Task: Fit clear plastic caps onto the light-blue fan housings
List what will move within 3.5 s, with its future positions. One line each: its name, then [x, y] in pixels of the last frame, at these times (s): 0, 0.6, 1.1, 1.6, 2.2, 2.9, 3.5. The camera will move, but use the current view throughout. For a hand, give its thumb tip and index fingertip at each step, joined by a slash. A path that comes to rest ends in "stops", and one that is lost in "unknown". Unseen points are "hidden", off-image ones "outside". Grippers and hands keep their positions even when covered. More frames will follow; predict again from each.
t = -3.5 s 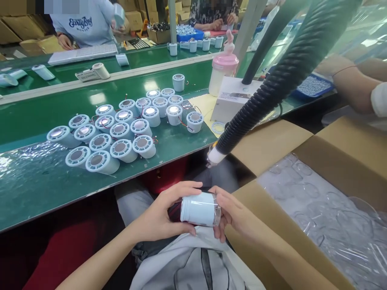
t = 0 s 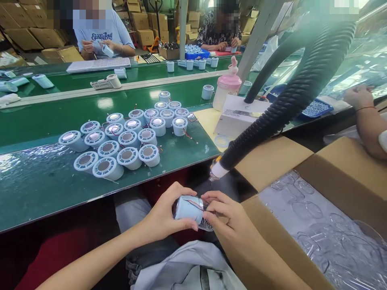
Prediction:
light-blue fan housing: [189, 209] [194, 217] [196, 225] [197, 228] [198, 230] [200, 230] [205, 229]
clear plastic cap: [204, 217] [206, 220] [208, 229] [209, 230] [211, 232] [215, 232] [216, 231]
left hand: [200, 229]/[197, 196] [198, 232]/[199, 199] [197, 255]/[203, 201] [194, 258]/[203, 205] [193, 260]/[205, 208] [197, 255]/[206, 211] [198, 257]/[206, 202]
right hand: [205, 210]/[205, 225] [209, 235]/[202, 212] [212, 244]/[209, 211] [213, 233]/[206, 211] [211, 212]/[208, 217] [215, 205]/[212, 253] [221, 239]/[209, 210]

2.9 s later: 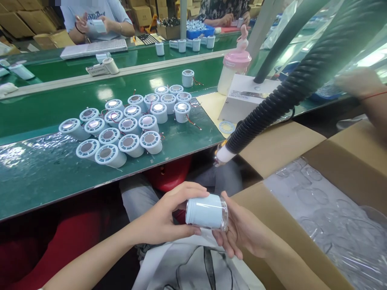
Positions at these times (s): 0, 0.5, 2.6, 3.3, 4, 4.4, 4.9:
light-blue fan housing: [204, 212] [209, 210] [150, 73] stops
light-blue fan housing: [182, 112] [182, 112] [181, 189] [196, 200] [200, 205] [200, 209] [200, 210]
clear plastic cap: [220, 213] [221, 211] [153, 75] stops
clear plastic cap: hidden hidden [216, 193] [209, 204] [211, 206] [213, 211] [214, 211]
left hand: [200, 235]/[209, 195] [201, 237]/[209, 186] [184, 167]/[191, 184] [204, 226]/[204, 186] [201, 230]/[204, 186] [201, 237]/[207, 188] [199, 238]/[208, 189]
right hand: [218, 189]/[215, 234] [224, 221]/[212, 194] [213, 200]/[202, 182] [209, 193]/[216, 208] [213, 221]/[209, 200] [216, 223]/[209, 196] [216, 207]/[210, 196]

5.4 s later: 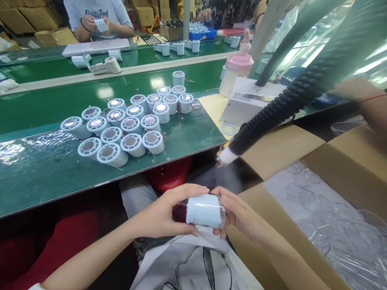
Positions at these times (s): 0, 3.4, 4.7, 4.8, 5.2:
light-blue fan housing: [203, 211] [163, 69] stops
light-blue fan housing: [153, 142] [181, 185] [202, 200] [200, 198] [201, 201]
clear plastic cap: [218, 213] [163, 72] stops
clear plastic cap: hidden [220, 197] [213, 201] [212, 200] [215, 204]
left hand: [197, 238]/[209, 191] [186, 166]/[188, 173] [205, 220]/[209, 185] [204, 217]/[205, 184] [204, 223]/[204, 183]
right hand: [217, 194]/[213, 203] [217, 210]/[207, 185] [214, 187]/[225, 203] [216, 194]/[217, 198] [216, 217]/[211, 197]

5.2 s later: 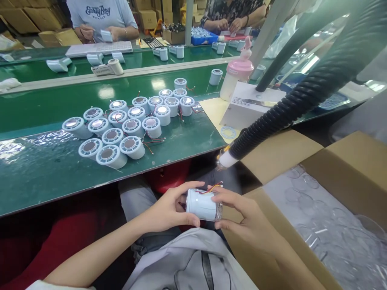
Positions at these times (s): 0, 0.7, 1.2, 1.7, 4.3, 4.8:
light-blue fan housing: [201, 205] [202, 211] [203, 212] [203, 213] [138, 63] [138, 63]
light-blue fan housing: [132, 147] [132, 147] [132, 147] [132, 147] [129, 151] [136, 155]
clear plastic cap: [215, 208] [218, 214] [219, 213] [219, 216] [139, 68] [139, 68]
left hand: [203, 227]/[204, 186] [199, 240]/[207, 191] [199, 243]/[207, 191] [197, 245]/[208, 193] [142, 162]/[137, 145] [141, 166]/[142, 146]
right hand: [215, 221]/[211, 200] [218, 222]/[212, 199] [218, 203]/[212, 200] [215, 191]/[210, 219] unknown

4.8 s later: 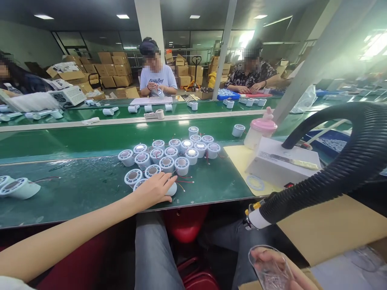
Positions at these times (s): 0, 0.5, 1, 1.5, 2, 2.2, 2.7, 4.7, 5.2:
light-blue fan housing: [169, 188] [172, 187] [190, 212] [219, 254] [230, 265] [228, 258] [231, 269] [86, 192] [79, 187]
clear plastic cap: hidden hidden [238, 267] [237, 263] [242, 273] [242, 267] [247, 278] [94, 194] [84, 189]
left hand: [170, 199]/[174, 180] [176, 187]/[172, 178] [185, 190]/[191, 204] [224, 260]/[227, 250] outside/[236, 248] [231, 288]/[229, 240] outside/[234, 243] [100, 193]/[94, 187] [145, 203]/[144, 181]

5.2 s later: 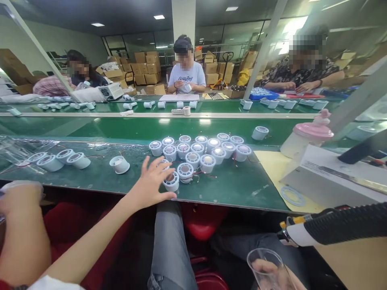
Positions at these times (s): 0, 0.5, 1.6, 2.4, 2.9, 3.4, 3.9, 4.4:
light-blue fan housing: [171, 181] [185, 223] [236, 267] [239, 273] [241, 277] [242, 279] [243, 283] [241, 270]
clear plastic cap: hidden hidden [254, 277] [259, 284] [262, 287] outside outside [261, 281]
left hand: [171, 190]/[172, 170] [190, 206]/[189, 211] outside/[245, 251] outside/[246, 246] outside/[248, 251] outside/[252, 254] outside/[257, 260] outside/[245, 247]

